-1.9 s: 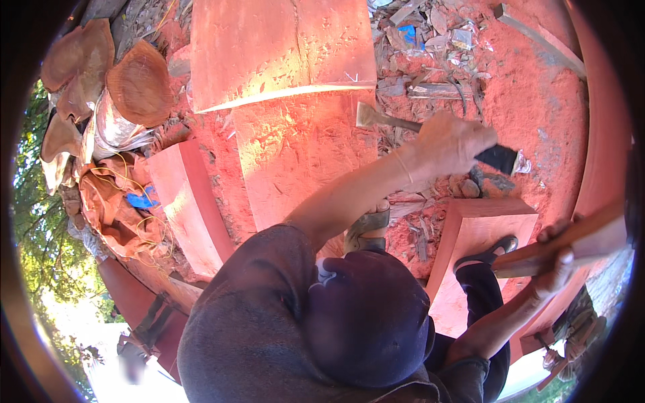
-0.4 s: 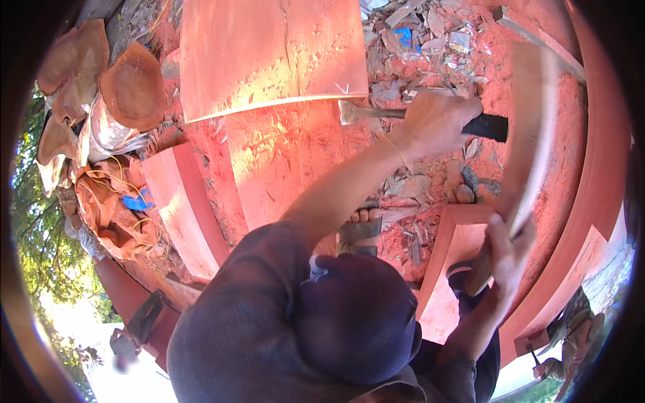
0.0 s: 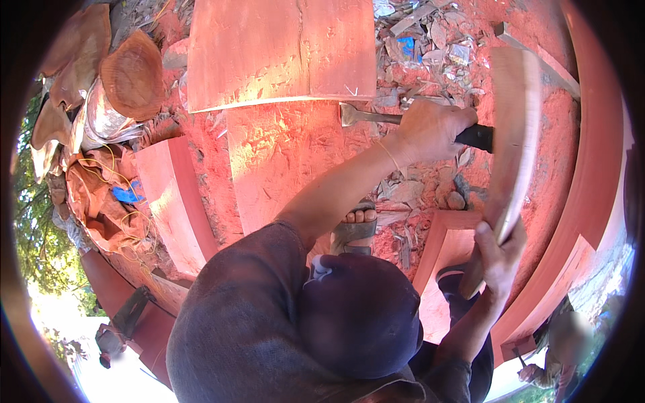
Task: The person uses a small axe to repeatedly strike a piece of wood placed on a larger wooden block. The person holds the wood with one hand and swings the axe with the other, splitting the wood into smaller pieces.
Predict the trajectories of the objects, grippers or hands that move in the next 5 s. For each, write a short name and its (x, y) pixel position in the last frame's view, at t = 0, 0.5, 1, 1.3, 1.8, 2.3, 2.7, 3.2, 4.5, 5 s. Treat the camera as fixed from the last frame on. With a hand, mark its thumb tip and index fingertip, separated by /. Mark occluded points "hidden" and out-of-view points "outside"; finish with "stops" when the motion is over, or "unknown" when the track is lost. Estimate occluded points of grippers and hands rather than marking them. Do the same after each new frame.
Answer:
metal chisel with black-wrapped handle: (418, 123) (419, 118) (415, 117) (414, 128) (425, 137) (415, 135) (332, 144) (412, 150) (415, 148) (395, 149)
long wooden club: (510, 176) (542, 197) (559, 220) (511, 199) (552, 250) (538, 226) (424, 200) (549, 253) (507, 223) (458, 210)
left hand: (462, 138)/(462, 127) (463, 134)/(461, 119) (453, 130)/(455, 116) (447, 144)/(449, 132) (460, 147)/(459, 136) (450, 149)/(450, 139) (380, 152)/(377, 137) (448, 183)/(454, 172) (449, 163)/(450, 152) (433, 157)/(435, 149)
right hand: (490, 226)/(498, 216) (517, 218)/(511, 211) (535, 210)/(527, 198) (488, 223)/(488, 212) (546, 249)/(544, 234) (517, 233)/(516, 225) (419, 245)/(427, 232) (552, 243)/(549, 224) (502, 229)/(496, 227) (453, 225)/(453, 229)

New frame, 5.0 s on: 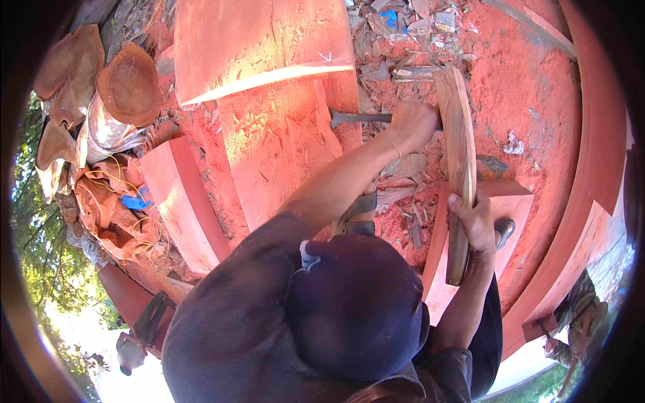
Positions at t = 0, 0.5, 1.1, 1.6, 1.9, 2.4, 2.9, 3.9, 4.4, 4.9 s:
metal chisel with black-wrapped handle: (388, 119) (331, 122) (270, 164) (255, 209) (249, 178) (401, 88) (400, 78) (395, 77) (413, 94) (401, 123)
long wooden club: (461, 173) (460, 174) (497, 177) (499, 181) (502, 178) (519, 185) (566, 221) (564, 200) (527, 176) (560, 208)
left hand: (429, 123)/(430, 115) (369, 120)/(368, 109) (302, 163)/(305, 149) (285, 195)/(280, 189) (288, 168)/(281, 158) (446, 100)/(441, 88) (442, 86)/(438, 73) (434, 85)/(428, 72) (450, 98)/(449, 84) (441, 135)/(443, 122)
right hand: (457, 190)/(458, 195) (457, 177)/(450, 184) (496, 165)/(484, 171) (497, 170)/(483, 176) (498, 169)/(485, 177) (515, 179)/(504, 181) (589, 203)/(578, 181) (586, 170)/(571, 152) (513, 186)/(506, 181) (554, 206)/(548, 194)

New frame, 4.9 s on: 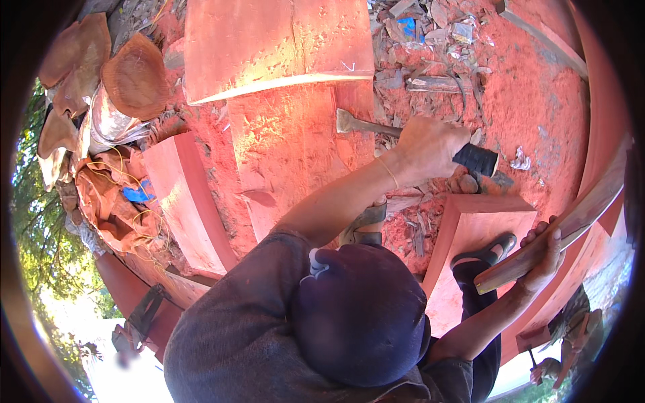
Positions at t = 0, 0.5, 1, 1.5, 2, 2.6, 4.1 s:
metal chisel with black-wrapped handle: (417, 138) (415, 131) (412, 129) (410, 129) (401, 156) (414, 104) (408, 90)
long wooden club: (562, 232) (513, 192) (519, 207) (543, 214) (500, 207) (554, 236) (548, 190)
left hand: (456, 153)/(459, 140) (446, 145)/(455, 131) (444, 144)/(446, 131) (442, 143)/(444, 133) (426, 183)/(431, 172) (451, 122)/(450, 108) (440, 103)/(441, 89)
right hand: (557, 229)/(553, 216) (498, 221)/(500, 214) (505, 232)/(504, 227) (524, 234)/(522, 222) (480, 240)/(475, 222) (536, 244)/(534, 224) (540, 183)/(535, 175)

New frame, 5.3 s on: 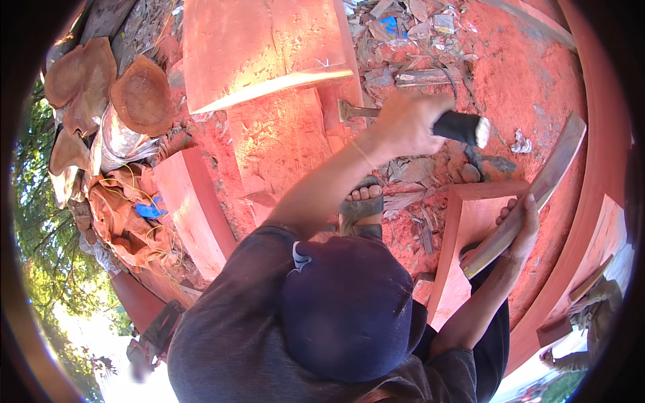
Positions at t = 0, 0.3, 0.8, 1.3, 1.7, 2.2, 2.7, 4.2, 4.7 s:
metal chisel with black-wrapped handle: (411, 118) (421, 117) (409, 108) (399, 106) (394, 106) (360, 93) (411, 135) (401, 128) (356, 167)
long wooden club: (534, 199) (546, 207) (549, 199) (557, 217) (549, 194) (505, 169) (520, 184) (565, 207) (544, 191)
left hand: (441, 129)/(440, 115) (463, 131)/(457, 119) (445, 118)/(447, 105) (430, 115)/(432, 103) (423, 114)/(426, 101) (382, 98)/(379, 85) (446, 144)/(447, 129) (442, 137)/(437, 119) (384, 183)/(388, 170)
right hand: (532, 195)/(521, 194) (543, 202)/(531, 199) (545, 194)/(533, 186) (572, 194)/(559, 179) (541, 196)/(531, 185) (492, 183)/(486, 188) (512, 186)/(503, 190) (570, 184)/(556, 177) (543, 182)/(529, 181)

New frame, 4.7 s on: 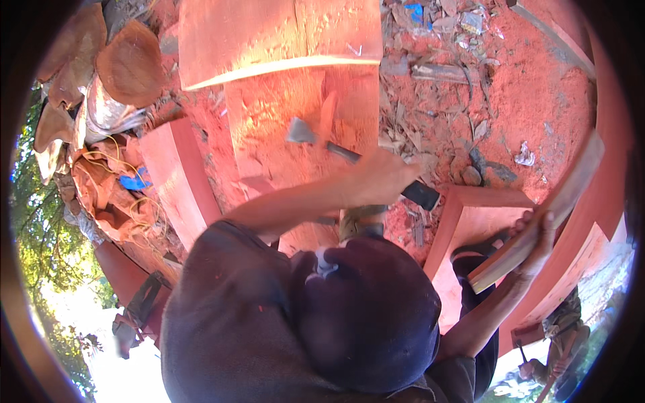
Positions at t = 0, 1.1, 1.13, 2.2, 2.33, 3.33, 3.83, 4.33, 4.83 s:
metal chisel with black-wrapped handle: (365, 162) (411, 131) (412, 130) (405, 132) (410, 120) (406, 120) (310, 121) (414, 126) (418, 107)
long wooden club: (546, 220) (551, 233) (551, 234) (562, 274) (571, 286) (498, 196) (437, 181) (561, 243) (561, 265)
left hand: (393, 183)/(398, 170) (450, 153)/(458, 138) (451, 153)/(459, 138) (443, 148)/(444, 134) (446, 134)/(449, 119) (442, 141)/(443, 122) (353, 123)/(350, 108) (451, 153)/(458, 141) (456, 126)/(459, 112)
right hand: (548, 213)/(534, 205) (554, 229)/(544, 215) (554, 229)/(544, 215) (582, 271)/(581, 241) (591, 285)/(592, 261) (481, 215)/(477, 214) (424, 219)/(428, 211) (569, 235)/(560, 219) (585, 255)/(580, 230)

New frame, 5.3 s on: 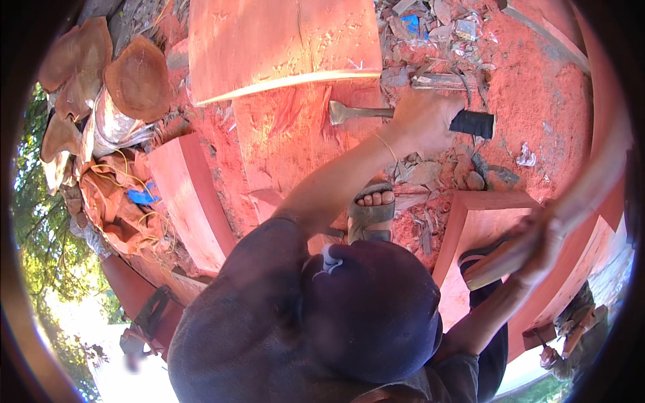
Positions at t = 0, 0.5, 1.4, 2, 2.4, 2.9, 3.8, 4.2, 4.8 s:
metal chisel with black-wrapped handle: (412, 116) (405, 113) (387, 161) (424, 131) (414, 114) (411, 105) (385, 112) (407, 101) (389, 95)
long wooden club: (562, 220) (560, 219) (574, 213) (565, 221) (551, 218) (562, 240) (549, 207) (569, 242) (481, 159)
left hand: (448, 129)/(448, 116) (440, 126)/(442, 112) (436, 191)/(440, 177) (461, 162)/(466, 148) (454, 135)/(458, 121) (450, 121)/(453, 105) (425, 131)/(425, 114) (448, 118)/(453, 102) (434, 108)/(433, 93)
right hand: (559, 214)/(548, 200) (554, 215)/(544, 201) (561, 219)/(558, 192) (561, 218)/(551, 201) (548, 216)/(538, 203) (572, 228)/(563, 204) (531, 214)/(529, 195) (581, 235)/(577, 212) (462, 205)/(473, 184)

